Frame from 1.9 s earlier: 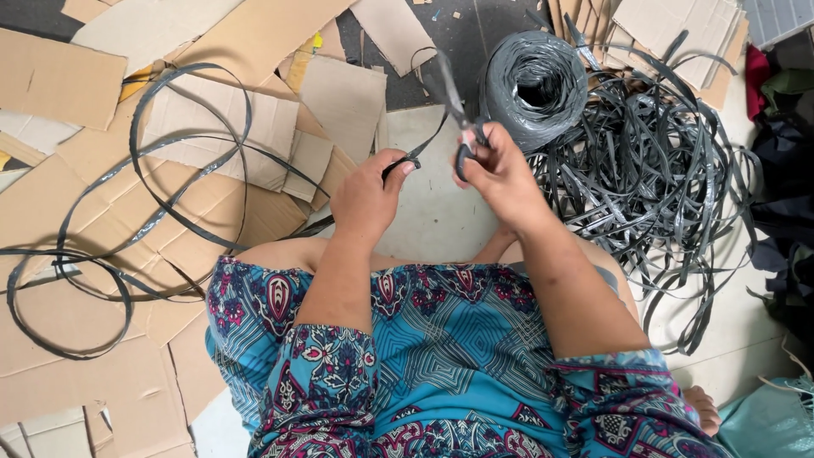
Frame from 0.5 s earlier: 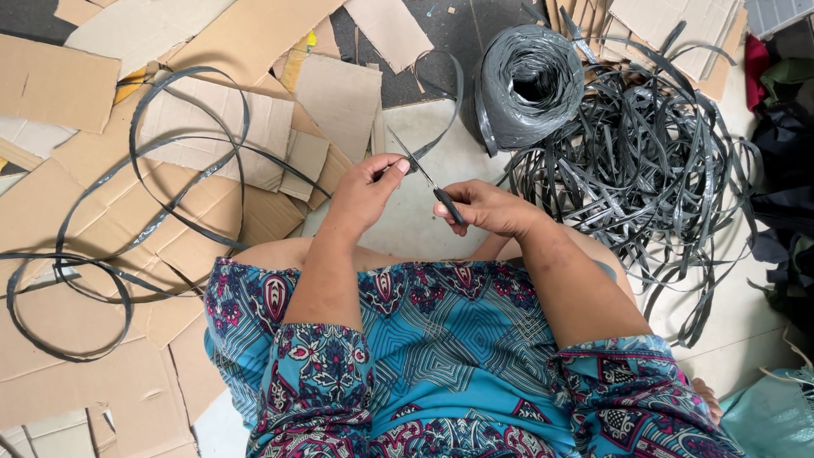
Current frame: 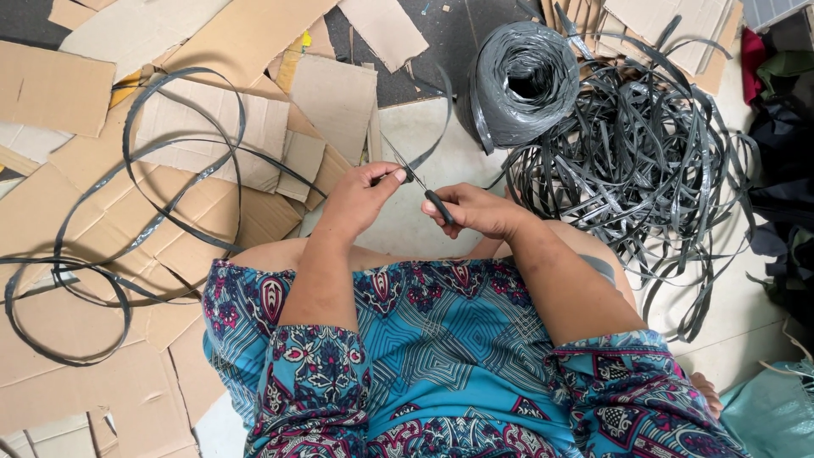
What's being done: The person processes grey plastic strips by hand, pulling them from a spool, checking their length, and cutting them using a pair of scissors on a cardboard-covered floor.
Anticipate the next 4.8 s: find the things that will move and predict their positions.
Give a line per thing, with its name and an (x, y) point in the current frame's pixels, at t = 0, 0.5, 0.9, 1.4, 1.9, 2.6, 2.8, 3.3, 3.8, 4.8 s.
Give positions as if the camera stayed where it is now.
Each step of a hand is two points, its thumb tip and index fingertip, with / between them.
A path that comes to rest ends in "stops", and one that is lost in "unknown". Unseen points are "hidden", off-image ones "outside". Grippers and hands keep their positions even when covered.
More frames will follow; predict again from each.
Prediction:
black-handled scissors: (422, 186) (427, 199) (403, 228) (377, 221) stops
spool of grey plastic strip: (524, 84) (524, 84) (524, 84) (524, 84) (524, 84) (524, 84) (524, 84) (524, 84) (524, 84) (506, 95)
grey plastic strip bunch: (401, 174) (379, 158) (397, 172) (387, 158) (383, 147) (415, 154) (436, 141) (418, 153) (300, 142) (415, 175)
left hand: (401, 171)/(406, 171) (368, 156)/(374, 162) (388, 179)/(393, 181) (378, 165)/(390, 173) (371, 158)/(373, 150) (401, 160)/(401, 153) (370, 154)/(350, 124) (424, 193)/(426, 177) (301, 141)/(328, 123) (409, 181)/(405, 192)
right hand: (419, 208)/(437, 223) (430, 224)/(441, 218) (415, 230)/(423, 220) (424, 204)/(419, 191) (427, 168)/(408, 147) (417, 159)/(421, 167) (431, 143)/(433, 155) (405, 162)/(407, 149) (413, 172)/(408, 156) (477, 146)/(493, 97)

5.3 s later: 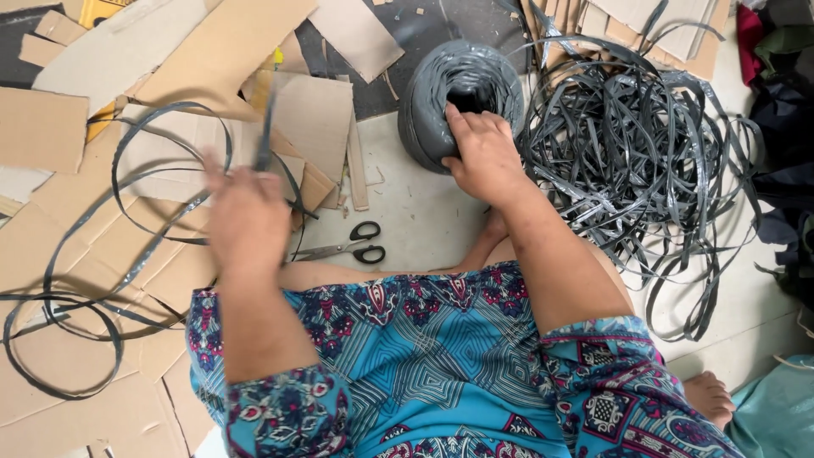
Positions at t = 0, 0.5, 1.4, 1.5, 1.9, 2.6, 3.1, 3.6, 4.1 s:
spool of grey plastic strip: (460, 104) (401, 115) (414, 100) (419, 102) (411, 110) (426, 92) (460, 82) (476, 78) (478, 98)
grey plastic strip bunch: (265, 153) (308, 147) (388, 169) (396, 168) (347, 150) (314, 159) (298, 162) (326, 197) (340, 168)
left hand: (270, 183)/(252, 181) (314, 157)/(334, 156) (389, 182)/(403, 199) (399, 179)/(414, 191) (352, 161)/(371, 174) (311, 170)/(334, 185) (293, 176)/(302, 188) (319, 221)/(321, 219) (335, 184)/(359, 200)
right hand: (447, 162)/(450, 108) (440, 156)/(440, 106) (427, 137)/(450, 88) (423, 130)/(455, 87) (419, 135)/(438, 102) (490, 120)/(482, 99) (455, 120)/(497, 79) (463, 119)/(505, 74) (466, 151)/(469, 96)

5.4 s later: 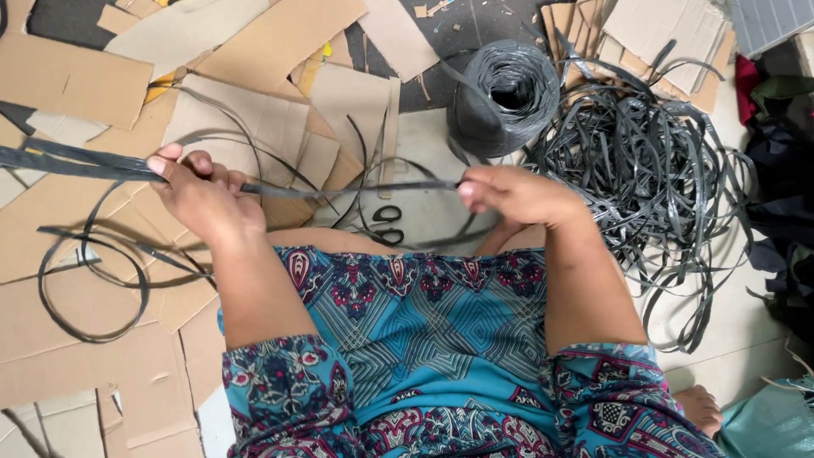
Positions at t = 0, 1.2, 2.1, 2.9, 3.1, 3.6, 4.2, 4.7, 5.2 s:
black-handled scissors: (369, 229) (369, 229) (369, 229) (369, 229) (369, 229) (369, 229) (369, 229) (377, 241) (436, 226)
grey plastic strip bunch: (242, 186) (430, 150) (363, 146) (393, 156) (375, 157) (423, 165) (429, 165) (386, 167) (373, 160)
left hand: (155, 163)/(172, 151) (374, 182)/(402, 117) (249, 177)/(240, 166) (338, 165)/(337, 162) (364, 166)/(355, 176) (391, 167)/(389, 177) (418, 189)/(415, 147) (385, 179)/(402, 178) (374, 166)/(384, 168)
right hand: (467, 188)/(457, 195) (457, 171)/(457, 176) (503, 168)/(500, 185) (513, 159)/(485, 141) (497, 153)/(472, 130) (446, 146)/(432, 153) (407, 171)/(411, 176) (395, 254)/(396, 231) (462, 233)/(462, 217)

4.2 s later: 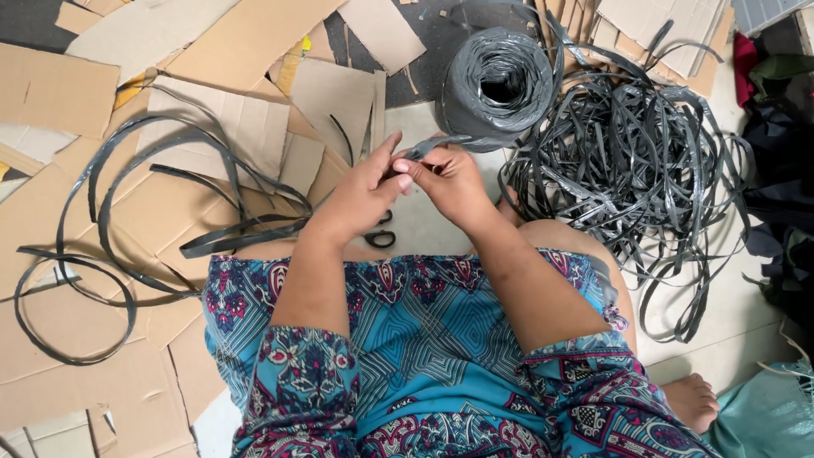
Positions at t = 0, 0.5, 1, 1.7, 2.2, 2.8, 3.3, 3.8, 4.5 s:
black-handled scissors: (369, 232) (359, 237) (413, 222) (386, 200) (373, 199) (367, 199) (382, 221) (386, 240) (389, 240)
grey plastic strip bunch: (410, 155) (363, 160) (343, 155) (370, 170) (369, 175) (366, 174) (326, 161) (189, 206) (189, 206)
left hand: (401, 181)/(397, 136) (368, 170)/(386, 169) (355, 158)/(367, 159) (384, 168)/(392, 174) (386, 171)/(392, 174) (378, 175)/(384, 179) (336, 168)/(328, 154) (311, 162)/(308, 131) (372, 181)/(364, 178)
right hand: (390, 161)/(394, 167) (384, 246)/(384, 222) (451, 223)/(450, 207) (411, 210)/(423, 228) (403, 213)/(417, 228) (393, 213)/(412, 227) (398, 242)/(415, 239) (418, 245)/(416, 222) (412, 204)/(411, 202)

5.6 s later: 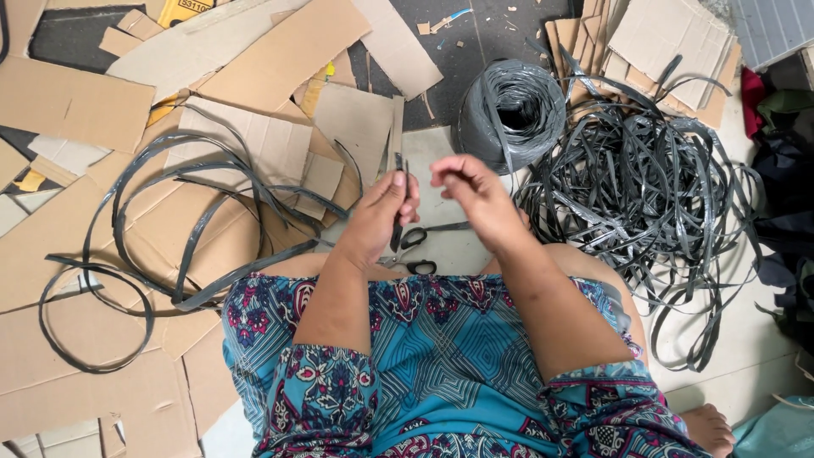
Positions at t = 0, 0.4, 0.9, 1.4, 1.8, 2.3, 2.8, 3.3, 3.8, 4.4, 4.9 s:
spool of grey plastic strip: (511, 114) (511, 114) (511, 114) (511, 114) (511, 114) (511, 114) (511, 114) (511, 114) (511, 114) (477, 142) (467, 141)
grey plastic strip: (401, 184) (435, 180) (447, 166) (368, 182) (437, 146) (415, 168) (415, 143) (399, 173) (400, 187) (362, 164) (303, 143)
left hand: (399, 172)/(418, 195) (430, 186)/(441, 210) (434, 182)/(449, 200) (194, 136)/(230, 129) (383, 174)/(324, 115) (374, 154)/(384, 158) (351, 204)/(349, 124) (365, 166)/(361, 180) (361, 197)/(370, 134) (343, 175)/(343, 187) (282, 162)/(295, 162)
right hand: (446, 180)/(434, 166) (439, 180)/(439, 173) (487, 138)/(476, 123) (466, 206)/(475, 222) (470, 165)/(468, 177) (444, 177)/(440, 162) (446, 159)/(448, 153) (426, 184)/(421, 169) (425, 175)/(422, 181) (461, 201)/(468, 156) (508, 179)/(477, 151)

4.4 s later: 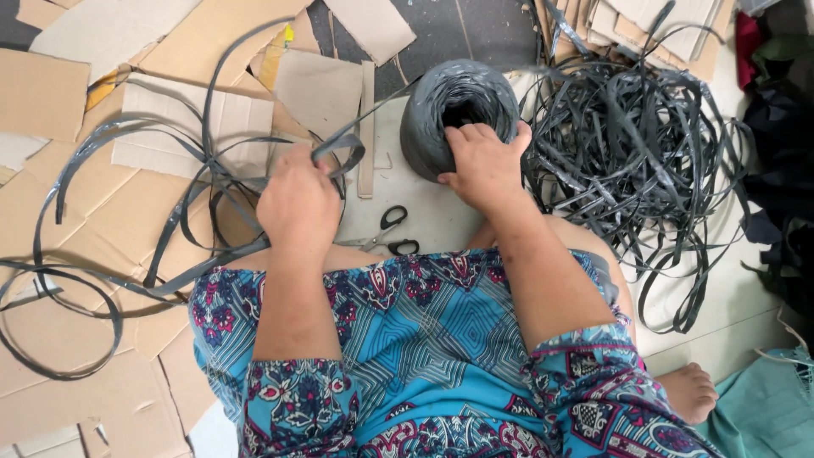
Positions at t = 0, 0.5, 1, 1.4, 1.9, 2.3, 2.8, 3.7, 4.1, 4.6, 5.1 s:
spool of grey plastic strip: (459, 118) (448, 116) (459, 95) (481, 90) (481, 90) (481, 90) (481, 90) (479, 102) stops
grey plastic strip: (333, 150) (260, 132) (239, 131) (364, 171) (345, 152) (393, 165) (366, 160) (282, 126) (348, 147) (372, 155) (395, 168)
left hand: (315, 161)/(317, 173) (241, 153)/(257, 153) (219, 170)/(225, 142) (348, 172)/(349, 177) (255, 167)/(260, 156) (365, 175)/(380, 109) (310, 162)/(298, 181) (257, 163)/(263, 141) (326, 152)/(323, 165) (325, 184)/(320, 191) (393, 185)/(369, 150)
right hand: (447, 179)/(451, 130) (495, 154)/(461, 125) (502, 157)/(461, 109) (364, 192)/(365, 132) (420, 150)/(426, 165) (396, 165)/(404, 173) (426, 158)/(433, 153) (469, 162)/(433, 131) (375, 176)/(368, 175) (421, 120)/(406, 127) (365, 173)/(356, 186)

